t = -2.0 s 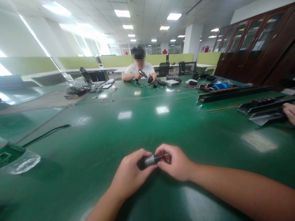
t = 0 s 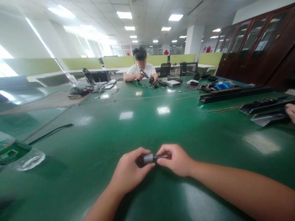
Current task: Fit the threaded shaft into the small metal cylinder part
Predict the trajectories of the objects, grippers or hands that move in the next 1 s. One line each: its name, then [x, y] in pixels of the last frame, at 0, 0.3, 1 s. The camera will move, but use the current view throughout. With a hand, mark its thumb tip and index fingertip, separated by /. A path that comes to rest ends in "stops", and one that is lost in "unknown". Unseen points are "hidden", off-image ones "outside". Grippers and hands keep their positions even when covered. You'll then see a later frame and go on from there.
left hand: [152, 163]/[151, 156] [152, 162]/[150, 155] [147, 161]/[145, 154]

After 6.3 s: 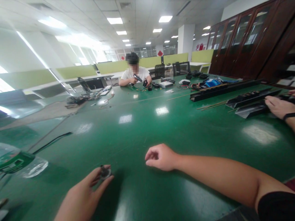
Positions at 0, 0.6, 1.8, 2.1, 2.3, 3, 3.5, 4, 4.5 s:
metal cylinder with threaded shaft: [104, 173] [142, 154] [142, 157] [142, 157] [141, 156] [141, 157] [139, 156] [138, 154] [137, 153]
left hand: [117, 172]/[115, 166] [144, 159]/[145, 152] [143, 160]/[143, 154] [143, 160]/[143, 154] [142, 160]/[142, 154] [141, 160]/[142, 153] [140, 158]/[140, 152] [139, 157]/[138, 150] [138, 157]/[137, 149]
right hand: [147, 165]/[146, 162] [155, 157]/[147, 148] [148, 158]/[147, 156] [149, 158]/[147, 156] [148, 158]/[147, 156] [147, 160]/[148, 156] [148, 157]/[149, 154] [148, 156]/[149, 153] [148, 156]/[150, 152]

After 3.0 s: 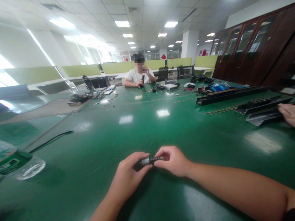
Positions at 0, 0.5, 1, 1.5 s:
metal cylinder with threaded shaft: [148, 161] [146, 160] [145, 157] [144, 156]
left hand: [149, 164]/[149, 157] [147, 163]/[147, 156] [146, 161]/[145, 153] [145, 161]/[144, 152]

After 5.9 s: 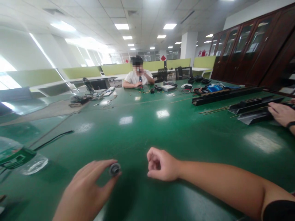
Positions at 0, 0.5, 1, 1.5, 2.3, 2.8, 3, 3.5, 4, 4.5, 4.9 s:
metal cylinder with threaded shaft: [115, 169] [140, 155] [141, 157] [141, 155] [144, 159] stops
left hand: [118, 174]/[116, 163] [143, 157]/[143, 149] [141, 158]/[143, 150] [143, 159]/[143, 153] [146, 162]/[148, 155] [145, 163]/[144, 154] stops
right hand: [147, 178]/[149, 163] [149, 174]/[148, 161] [149, 174]/[147, 163] [150, 163]/[148, 147] [150, 163]/[146, 157] [149, 161]/[148, 157] [150, 161]/[149, 157] [147, 161]/[148, 158] [148, 161]/[149, 158] stops

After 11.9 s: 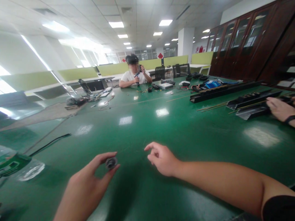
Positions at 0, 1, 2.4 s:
metal cylinder with threaded shaft: [111, 163] [142, 153] [143, 155]
left hand: [118, 166]/[115, 156] [142, 156]/[141, 152] [142, 158]/[143, 151]

